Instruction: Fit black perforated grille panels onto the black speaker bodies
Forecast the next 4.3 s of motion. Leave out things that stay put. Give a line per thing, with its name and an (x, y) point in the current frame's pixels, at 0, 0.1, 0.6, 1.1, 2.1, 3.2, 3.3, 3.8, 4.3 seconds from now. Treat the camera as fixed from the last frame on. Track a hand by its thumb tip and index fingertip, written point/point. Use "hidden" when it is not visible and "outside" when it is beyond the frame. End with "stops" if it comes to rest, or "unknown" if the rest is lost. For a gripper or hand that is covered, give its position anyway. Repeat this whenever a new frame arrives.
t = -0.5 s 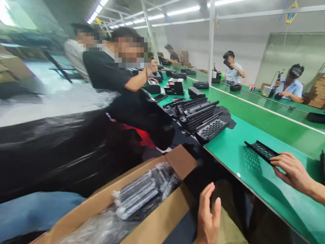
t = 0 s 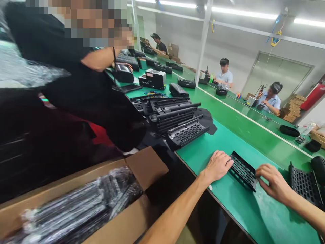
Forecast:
black perforated grille panel: (243, 171) (242, 166) (237, 171) (242, 169) (238, 167) (246, 207) (248, 208) (248, 210) (246, 207)
thin black mesh sheet: hidden hidden hidden (233, 122) (237, 169) (246, 211) (247, 212) (248, 213) (246, 211)
left hand: (232, 159)/(231, 159) (235, 163)/(232, 165) (232, 164)/(230, 166) (230, 158)/(229, 159) (229, 154)/(228, 151) (235, 186)/(226, 182) stops
right hand: (259, 176)/(256, 177) (249, 158)/(248, 161) (211, 129)/(213, 130) (234, 114)/(237, 120) (248, 167)/(250, 165) (266, 203)/(259, 199) (267, 203)/(260, 200) (266, 204)/(259, 201) (267, 203)/(260, 198)

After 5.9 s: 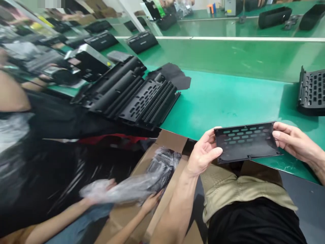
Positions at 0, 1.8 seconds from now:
black perforated grille panel: (247, 142) (230, 130)
thin black mesh sheet: (247, 144) (231, 134)
right hand: (273, 134)/(271, 130) (265, 136)/(258, 131)

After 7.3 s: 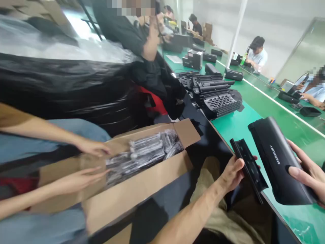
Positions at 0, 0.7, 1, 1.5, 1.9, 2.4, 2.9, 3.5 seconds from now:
black perforated grille panel: (249, 169) (245, 170) (248, 165) (252, 157) hidden hidden hidden hidden
black speaker body: (279, 161) (264, 170) (265, 171) (258, 147) (272, 153) (284, 146) (275, 142) (274, 146)
right hand: (290, 164)/(287, 143) (268, 177)/(270, 149) (271, 179)/(271, 151) (278, 182)/(294, 150) (287, 180)/(302, 159) outside (276, 164)/(290, 132) (296, 176)/(307, 145)

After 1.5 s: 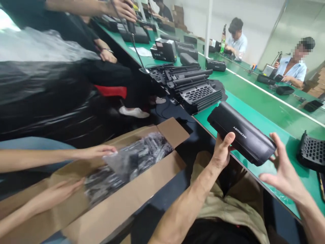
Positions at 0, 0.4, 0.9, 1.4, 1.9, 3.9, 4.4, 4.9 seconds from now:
black perforated grille panel: (238, 144) hidden hidden hidden hidden (263, 140) hidden hidden
black speaker body: (242, 133) (256, 136) (267, 127) (262, 125) (263, 128) (269, 139) (309, 141) (281, 122)
left hand: (235, 134)/(231, 125) (235, 128)/(226, 106) (233, 125)/(234, 105) (241, 133)/(233, 97) (231, 129)/(225, 101) (256, 142)/(246, 111) unknown
right hand: (261, 161)/(274, 129) (270, 158)/(282, 136) (303, 154)/(313, 116) (260, 146)/(268, 113) (277, 152)/(285, 122) (285, 144)/(277, 137) (270, 137)/(276, 121) (285, 140)/(281, 131)

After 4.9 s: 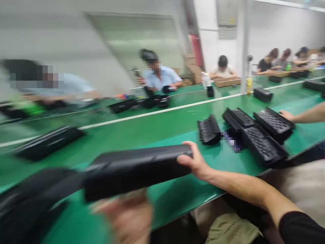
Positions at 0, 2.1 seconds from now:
black speaker body: (138, 169) (205, 109)
left hand: (180, 157)/(186, 152) (140, 155)/(138, 152)
right hand: (177, 162)/(181, 146) (138, 153)/(142, 160)

